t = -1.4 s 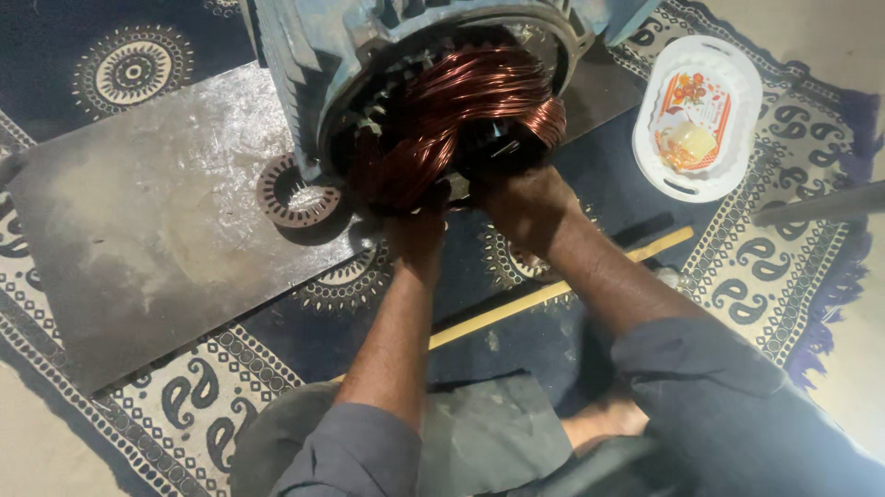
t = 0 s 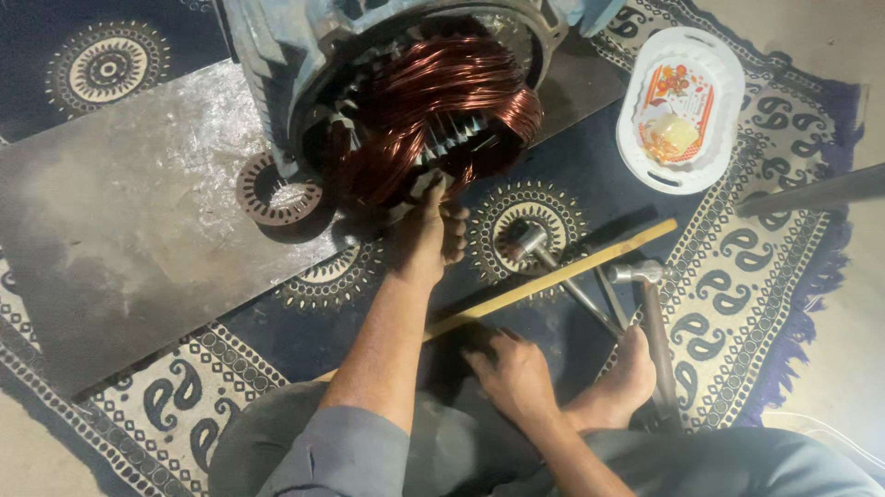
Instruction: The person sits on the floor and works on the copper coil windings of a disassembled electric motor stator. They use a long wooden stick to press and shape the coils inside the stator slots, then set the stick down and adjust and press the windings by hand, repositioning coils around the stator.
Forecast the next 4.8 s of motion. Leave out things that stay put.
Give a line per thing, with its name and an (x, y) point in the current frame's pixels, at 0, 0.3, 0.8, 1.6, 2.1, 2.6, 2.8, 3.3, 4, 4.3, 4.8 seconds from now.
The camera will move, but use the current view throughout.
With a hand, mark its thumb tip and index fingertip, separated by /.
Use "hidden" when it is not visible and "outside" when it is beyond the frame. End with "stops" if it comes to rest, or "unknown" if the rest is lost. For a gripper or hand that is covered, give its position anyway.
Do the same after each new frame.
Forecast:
copper coil windings: (429, 113) (430, 116) (439, 119) (451, 122) (444, 118) (439, 116) (444, 117) (454, 113) (450, 110) (448, 112) (438, 113)
small dark metal hand tool: hidden hidden (480, 250) (478, 212) (475, 208) (468, 203) (469, 201) (468, 222) (463, 229) (457, 223) (478, 301)
left hand: (438, 181)/(458, 214) (453, 182)/(462, 208) (450, 187)/(440, 182) (449, 184)/(428, 164) (439, 187)/(426, 171) (437, 184)/(441, 180) (430, 176)/(445, 177) (444, 174)/(449, 165) (425, 204)/(429, 199) (440, 204)/(448, 201) (416, 202)/(423, 191)
right hand: (474, 353)/(485, 345) (462, 336)/(458, 323) (475, 259)/(485, 251) (452, 211)/(468, 183) (467, 207)/(462, 188) (477, 200)/(472, 174) (488, 184)/(474, 190) (478, 200)/(467, 180) (470, 210)/(459, 188) (460, 204)/(456, 184) (476, 318)/(469, 295)

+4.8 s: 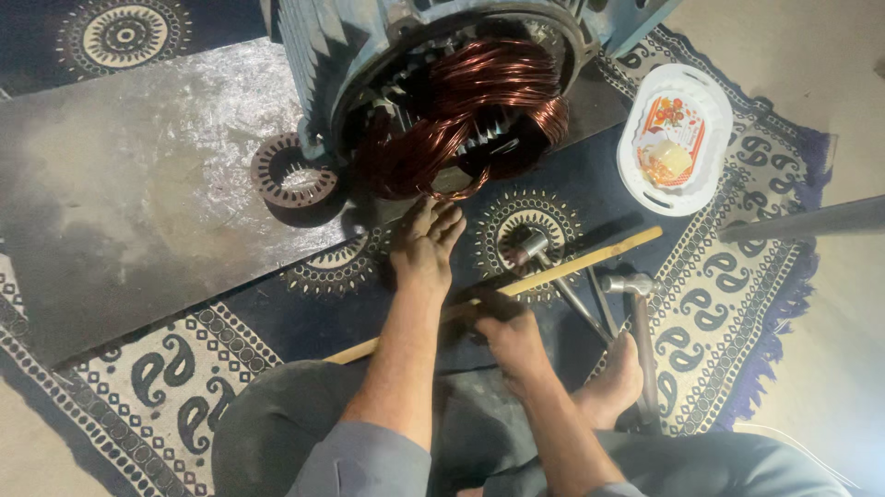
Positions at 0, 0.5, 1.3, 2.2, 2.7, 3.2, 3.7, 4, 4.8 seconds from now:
left hand: (426, 200)/(432, 191) (428, 173)/(404, 137) (409, 171)/(384, 138) (433, 201)/(422, 197) (442, 211)/(437, 195) (447, 198)/(449, 175) (472, 259)/(463, 249) (450, 275)/(438, 271) (426, 247)/(395, 190)
right hand: (474, 318)/(468, 295) (456, 211)/(450, 187) (430, 200)/(438, 181) (463, 355)/(480, 341) (473, 207)/(462, 188) (467, 202)/(463, 190) (473, 359)/(480, 335) (467, 337)/(472, 326) (455, 328)/(457, 318)

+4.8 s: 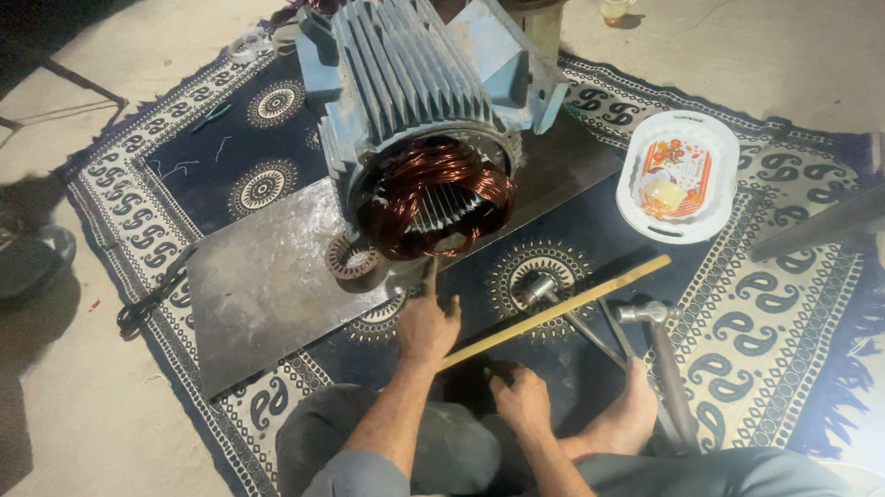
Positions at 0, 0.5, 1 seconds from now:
left hand: (455, 302)/(425, 260) (447, 278)/(414, 230) (476, 247)/(446, 246)

